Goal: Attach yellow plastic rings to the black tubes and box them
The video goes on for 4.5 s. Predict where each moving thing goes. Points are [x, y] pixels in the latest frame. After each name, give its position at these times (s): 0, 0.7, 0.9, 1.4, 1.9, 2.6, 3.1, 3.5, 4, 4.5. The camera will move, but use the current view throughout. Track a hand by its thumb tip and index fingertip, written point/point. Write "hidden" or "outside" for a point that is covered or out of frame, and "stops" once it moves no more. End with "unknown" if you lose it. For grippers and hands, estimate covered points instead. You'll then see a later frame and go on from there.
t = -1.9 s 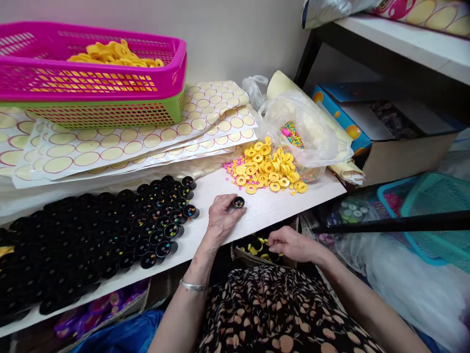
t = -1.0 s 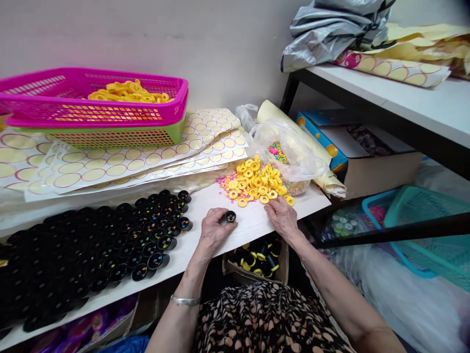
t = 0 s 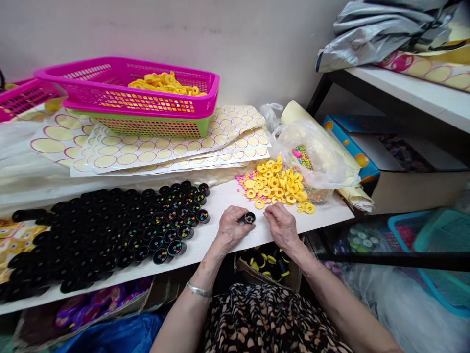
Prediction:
yellow plastic ring: hidden hidden hidden hidden hidden hidden [305, 205] [283, 217] [251, 223] [250, 216]
left hand: [252, 225]/[251, 217] [250, 223]/[252, 218] [252, 223]/[252, 220] [251, 225]/[252, 220] [251, 224]/[251, 221] [252, 224]/[252, 217] [252, 223]/[251, 215] [241, 226]/[239, 217] [250, 219]/[247, 220] [247, 210]/[244, 216]
right hand: [268, 212]/[263, 213] [251, 218]/[248, 223] [254, 216]/[249, 222] [262, 212]/[261, 214] [253, 219]/[249, 222] [263, 222]/[258, 214] [304, 208]/[308, 200] [281, 223]/[284, 213] [249, 230]/[248, 227] [248, 221]/[249, 223]

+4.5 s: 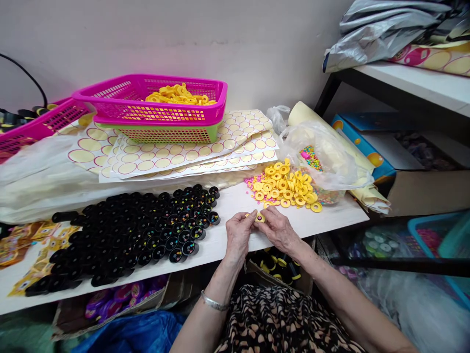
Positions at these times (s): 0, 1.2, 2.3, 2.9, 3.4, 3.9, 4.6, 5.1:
black tube: [258, 222] [258, 228] [279, 271] [282, 263] hidden hidden hidden hidden
yellow plastic ring: [260, 217] [258, 222] [282, 265] [282, 257] hidden hidden hidden hidden
left hand: [257, 211]/[254, 217] [265, 229]/[260, 222] [281, 270]/[285, 268] [223, 223]/[225, 212] [217, 221]/[225, 216] [238, 223]/[244, 209] [256, 224]/[251, 212] [256, 225]/[252, 213]
right hand: [258, 222]/[259, 224] [262, 216]/[263, 219] [285, 285]/[265, 255] [281, 263]/[280, 253] [277, 221]/[275, 223] [280, 215]/[277, 217] [275, 206]/[277, 209] [266, 204]/[266, 207]

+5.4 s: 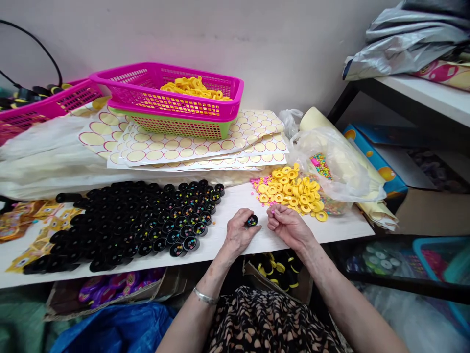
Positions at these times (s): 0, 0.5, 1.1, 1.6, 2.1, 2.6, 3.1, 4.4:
black tube: [252, 221] [250, 222] [250, 222] [252, 221] [254, 220] [254, 220] [253, 223] [259, 232]
yellow plastic ring: hidden hidden hidden [277, 219] [272, 238] [259, 231] [254, 218] [264, 228]
left hand: [260, 227]/[257, 215] [256, 227]/[258, 220] [255, 225]/[259, 219] [260, 228]/[256, 210] [260, 238]/[260, 232] [254, 226]/[255, 227] [251, 213]/[253, 217] [270, 235]/[264, 226]
right hand: [273, 212]/[273, 214] [259, 219]/[254, 222] [254, 218]/[248, 220] [280, 224]/[279, 216] [277, 232]/[272, 238] [257, 237]/[253, 227] [254, 224]/[252, 220] [265, 213]/[263, 225]

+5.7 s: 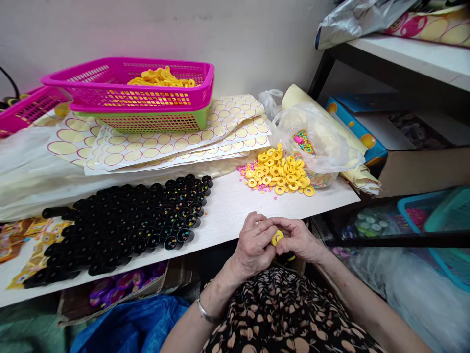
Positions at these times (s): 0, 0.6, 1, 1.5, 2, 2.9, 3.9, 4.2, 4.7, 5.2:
yellow plastic ring: hidden hidden hidden hidden hidden hidden hidden hidden [281, 178] [252, 219]
left hand: [277, 241]/[282, 234] [279, 247]/[281, 246] [228, 209]/[237, 203] [211, 182]/[211, 181] [248, 206]/[252, 200] [257, 212]/[253, 204] [253, 209]/[253, 203] [254, 210]/[252, 202] [253, 212]/[248, 194] [253, 219]/[254, 216]
right hand: [275, 250]/[263, 224] [271, 255]/[262, 235] [271, 248]/[269, 236] [263, 233]/[264, 223] [281, 211]/[277, 215] [271, 201]/[268, 205] [252, 204]/[250, 208] [278, 173]/[279, 172] [272, 186]/[271, 187] [257, 226]/[249, 214]

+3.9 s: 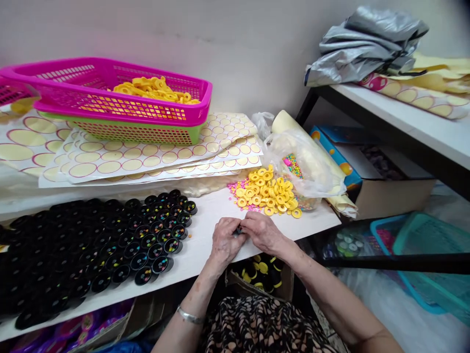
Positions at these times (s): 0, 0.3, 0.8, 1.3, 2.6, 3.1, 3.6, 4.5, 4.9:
black tube: [238, 229] [241, 227] [242, 227] [243, 229] [244, 231] [245, 231] [246, 226] [246, 236] [248, 243]
yellow plastic ring: hidden hidden [276, 203] [246, 247] [244, 228] [245, 228] [247, 221] [246, 229] [250, 235]
left hand: [244, 233]/[246, 226] [245, 233]/[244, 225] [245, 237]/[240, 216] [247, 248]/[248, 244] [242, 220]/[244, 224] [245, 218]/[244, 224] [245, 219]/[243, 224] [247, 225]/[248, 225] [260, 244]/[254, 232]
right hand: [245, 228]/[242, 232] [272, 195]/[273, 195] [267, 211]/[265, 212] [250, 256]/[244, 242] [246, 218]/[243, 223] [244, 219]/[244, 224] [241, 227]/[244, 228] [247, 219]/[246, 227] [267, 241]/[258, 230]

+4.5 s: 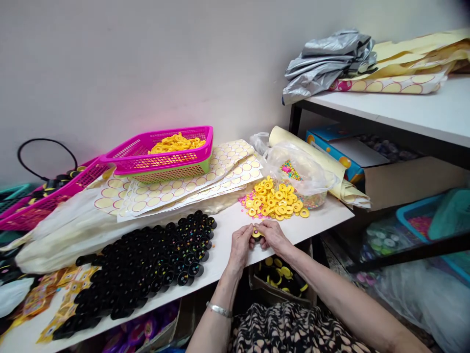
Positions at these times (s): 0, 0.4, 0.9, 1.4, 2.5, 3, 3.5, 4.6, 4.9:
black tube: [256, 238] [256, 242] [262, 257] [271, 268] [290, 272] hidden hidden hidden hidden
yellow plastic ring: [256, 233] [257, 237] [263, 252] [274, 263] [290, 267] hidden hidden hidden hidden
left hand: [255, 229]/[258, 230] [267, 243]/[262, 234] [268, 258]/[268, 250] [277, 266]/[280, 262] [210, 266]/[210, 259] [214, 251]/[221, 244] [226, 262]/[230, 256] [199, 286]/[180, 284] [203, 285]/[185, 281]
right hand: [255, 225]/[257, 232] [269, 238]/[264, 232] [279, 268]/[268, 245] [275, 280]/[262, 257] [288, 268]/[287, 263] [283, 260]/[277, 249] [282, 256]/[280, 250] [216, 251]/[216, 255] [215, 250]/[214, 254]

